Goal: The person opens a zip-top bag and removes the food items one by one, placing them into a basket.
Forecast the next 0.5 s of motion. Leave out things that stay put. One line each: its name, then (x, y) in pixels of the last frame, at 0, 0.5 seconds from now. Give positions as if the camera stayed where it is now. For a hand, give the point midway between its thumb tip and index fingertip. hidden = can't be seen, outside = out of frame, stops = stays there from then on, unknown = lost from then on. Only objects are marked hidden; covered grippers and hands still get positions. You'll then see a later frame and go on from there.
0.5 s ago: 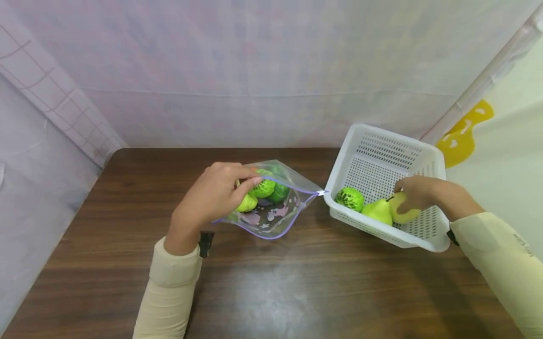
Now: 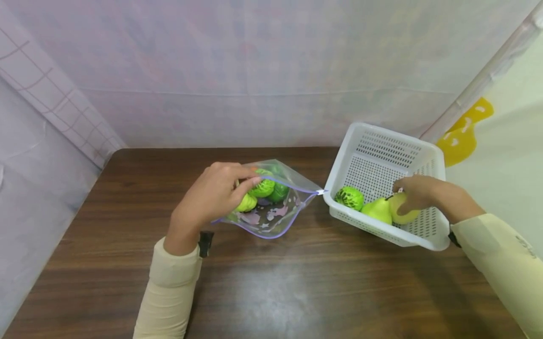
right hand: (392, 202) (392, 190)

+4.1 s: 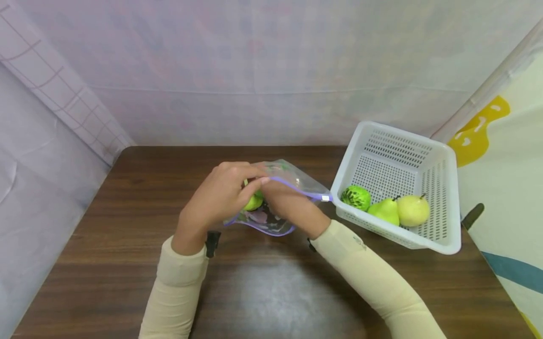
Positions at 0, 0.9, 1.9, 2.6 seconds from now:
bumpy green gourd: hidden (261, 197) (268, 201) (291, 184)
right hand: (266, 191) (265, 192) (263, 206) (283, 192)

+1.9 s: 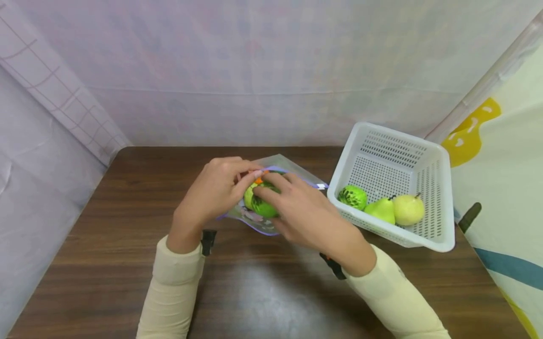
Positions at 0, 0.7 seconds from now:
bumpy green gourd: (266, 201) (290, 183)
right hand: (261, 205) (281, 191)

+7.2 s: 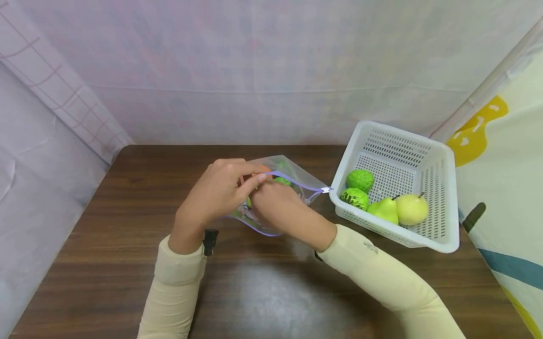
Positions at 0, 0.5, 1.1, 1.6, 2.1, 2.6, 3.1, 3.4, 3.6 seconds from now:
light green chayote: (249, 201) (249, 201) (252, 202) (253, 206) (255, 212) (261, 214) (267, 217) (278, 209) (290, 199)
right hand: (251, 194) (249, 196) (254, 202) (249, 205) (255, 205) (255, 213) (266, 221) (278, 218) (288, 207)

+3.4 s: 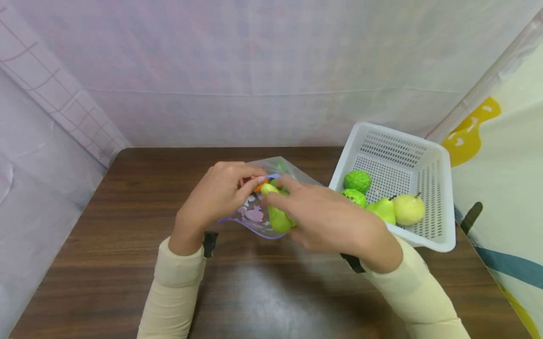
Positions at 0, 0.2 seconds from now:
light green chayote: (277, 208) (289, 198)
right hand: (277, 219) (286, 208)

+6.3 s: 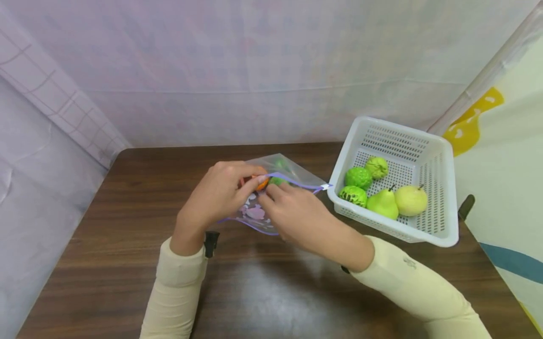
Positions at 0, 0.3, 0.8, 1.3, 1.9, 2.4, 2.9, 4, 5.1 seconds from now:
orange carrot: (262, 183) (262, 183) hidden hidden hidden hidden hidden (249, 203) (256, 205)
right hand: (268, 204) (266, 197) (262, 194) (260, 196) (257, 192) unknown

